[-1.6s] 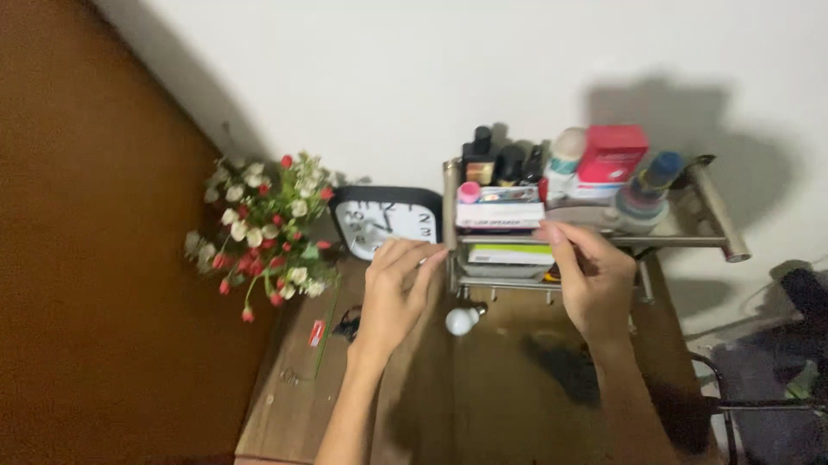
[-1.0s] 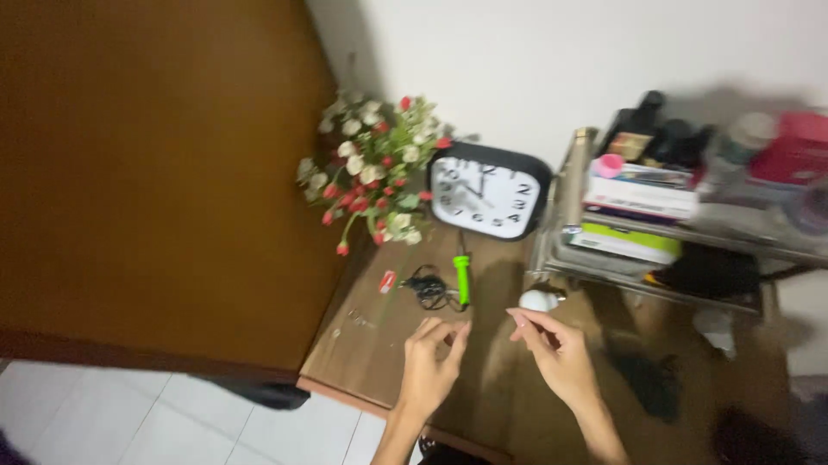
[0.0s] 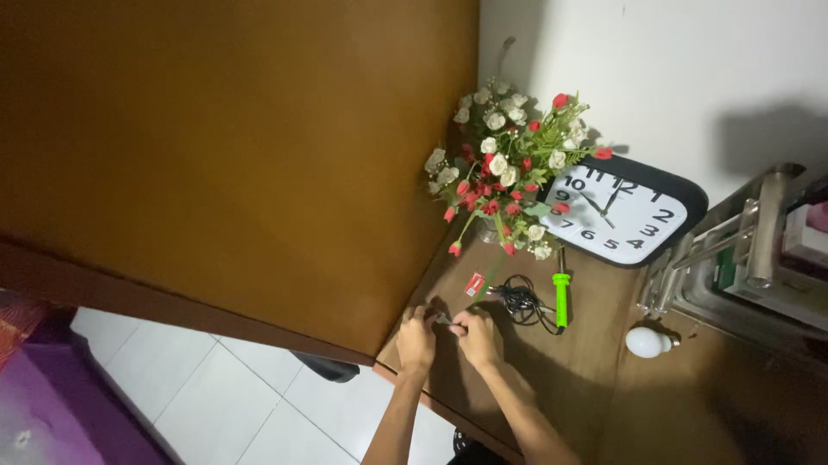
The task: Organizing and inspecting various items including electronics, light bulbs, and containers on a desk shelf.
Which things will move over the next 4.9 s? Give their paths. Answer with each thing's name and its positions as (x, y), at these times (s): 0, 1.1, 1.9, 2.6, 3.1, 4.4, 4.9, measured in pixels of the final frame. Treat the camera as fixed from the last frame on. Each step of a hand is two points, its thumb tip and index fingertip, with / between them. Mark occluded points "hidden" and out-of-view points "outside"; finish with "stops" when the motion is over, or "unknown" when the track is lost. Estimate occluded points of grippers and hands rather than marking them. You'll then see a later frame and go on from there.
small silver keys: (442, 319) (625, 380) outside outside outside outside outside
left hand: (430, 315)/(428, 308) (624, 377)/(632, 369) outside outside outside outside outside
right hand: (454, 324)/(457, 321) (645, 401)/(640, 389) outside outside outside outside outside

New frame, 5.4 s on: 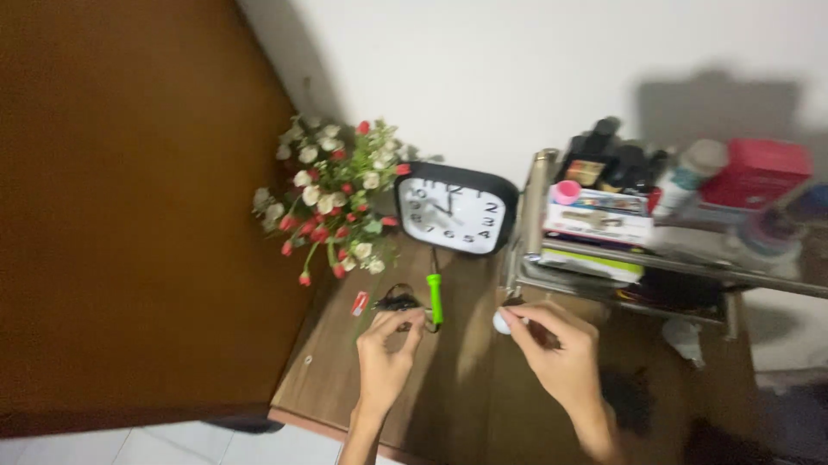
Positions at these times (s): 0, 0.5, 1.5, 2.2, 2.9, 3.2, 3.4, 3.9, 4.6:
small red packet with yellow label: (361, 302) (361, 302) (345, 302) (494, 367) (565, 385) (589, 374) (617, 357) (767, 224) (787, 164)
left hand: (418, 324)/(418, 311) (359, 322)/(344, 319) (340, 310)/(338, 307) (486, 364)/(490, 359) (559, 384)/(562, 372) (572, 369)/(576, 354) (601, 353)/(607, 340) (768, 242)/(775, 205) (797, 174)/(798, 150)
right hand: (509, 315)/(511, 306) (407, 328)/(407, 320) (366, 308)/(365, 303) (507, 365)/(505, 355) (587, 389)/(587, 381) (605, 390)/(614, 360) (633, 377)/(640, 351) (801, 254)/(813, 218) outside

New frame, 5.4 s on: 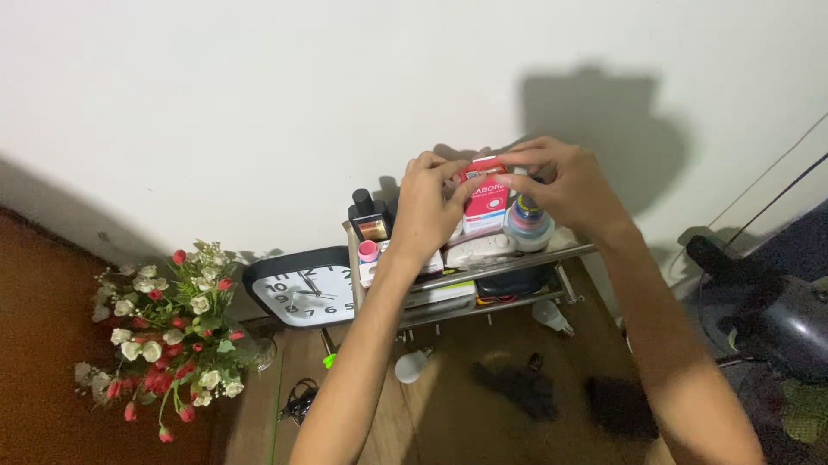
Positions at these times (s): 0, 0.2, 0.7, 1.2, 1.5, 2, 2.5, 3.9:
left hand: (481, 182)/(467, 163) (479, 180)/(469, 162) (478, 174)/(468, 159) (484, 180)/(473, 163) (477, 188)/(469, 167) (470, 164)/(474, 151) (459, 166)/(467, 145) (473, 181)/(474, 165)
right hand: (503, 182)/(503, 162) (502, 179)/(497, 161) (494, 168)/(491, 158) (492, 176)/(491, 163) (493, 183)/(490, 164) (497, 160)/(496, 148) (496, 177)/(494, 145) (499, 174)/(501, 167)

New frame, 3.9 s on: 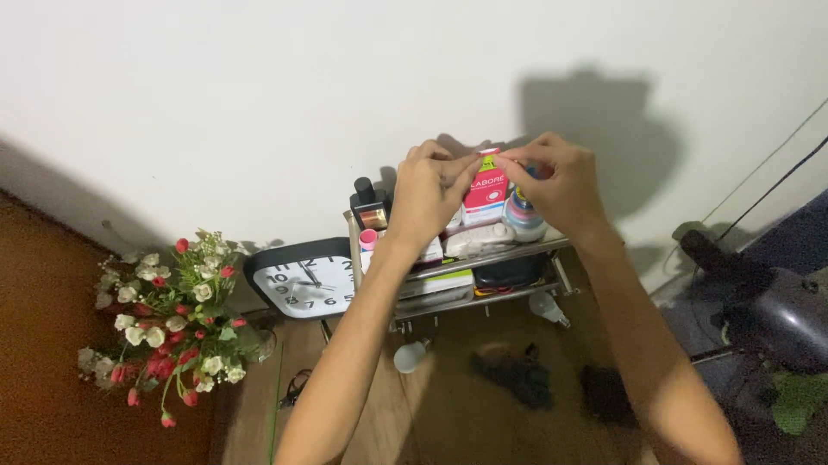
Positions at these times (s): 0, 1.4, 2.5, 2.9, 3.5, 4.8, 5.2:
small black and orange piece: (532, 351) hidden (526, 348) (528, 343) (525, 323) (381, 213) (378, 212)
left hand: (475, 170)/(476, 154) (519, 350)/(516, 349) (521, 346)/(521, 338) (525, 344)/(525, 335) (516, 331)/(515, 317) (368, 214)/(371, 202) (365, 215)/(370, 198)
right hand: (501, 163)/(503, 157) (528, 353)/(538, 352) (538, 354)/(539, 347) (537, 353)/(537, 342) (532, 339)/(534, 325) (392, 209)/(388, 197) (389, 210)/(384, 194)

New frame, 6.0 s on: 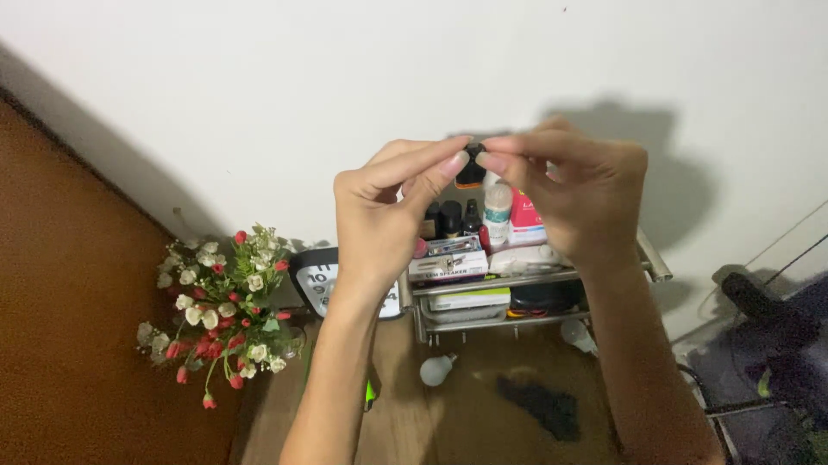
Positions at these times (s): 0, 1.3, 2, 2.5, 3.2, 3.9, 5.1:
small black and orange piece: (471, 167) (436, 234) (439, 239) (440, 241) (441, 241) (437, 248) (437, 248)
left hand: (458, 166)/(461, 137) (423, 230)/(428, 218) (430, 237)/(430, 222) (430, 238)/(430, 226) (431, 237)/(431, 225) (378, 280)/(378, 271) (277, 455)/(266, 452)
right hand: (493, 161)/(496, 143) (445, 227)/(441, 217) (453, 243)/(450, 229) (454, 249)/(451, 240) (456, 248)/(451, 231) (448, 271)/(443, 257) (303, 438)/(302, 432)

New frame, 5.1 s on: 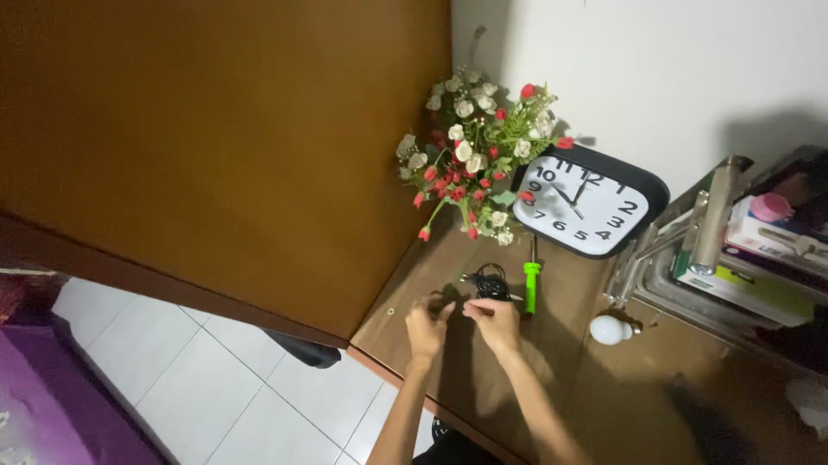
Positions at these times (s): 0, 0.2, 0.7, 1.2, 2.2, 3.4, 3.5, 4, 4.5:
thin green stick: (452, 287) (452, 287) (462, 277) (558, 310) (789, 379) (796, 313) (796, 314) (811, 314) (813, 315)
left hand: (451, 305)/(440, 296) (441, 307)/(432, 296) (434, 322)/(432, 319) (499, 329)/(502, 326) (729, 348)/(728, 335) (782, 277)/(797, 268) (772, 278)/(799, 268) (791, 283)/(800, 267) (799, 286)/(802, 273)
right hand: (468, 306)/(468, 301) (458, 305)/(459, 300) (447, 302)/(447, 303) (585, 305)/(579, 300) outside outside outside outside outside

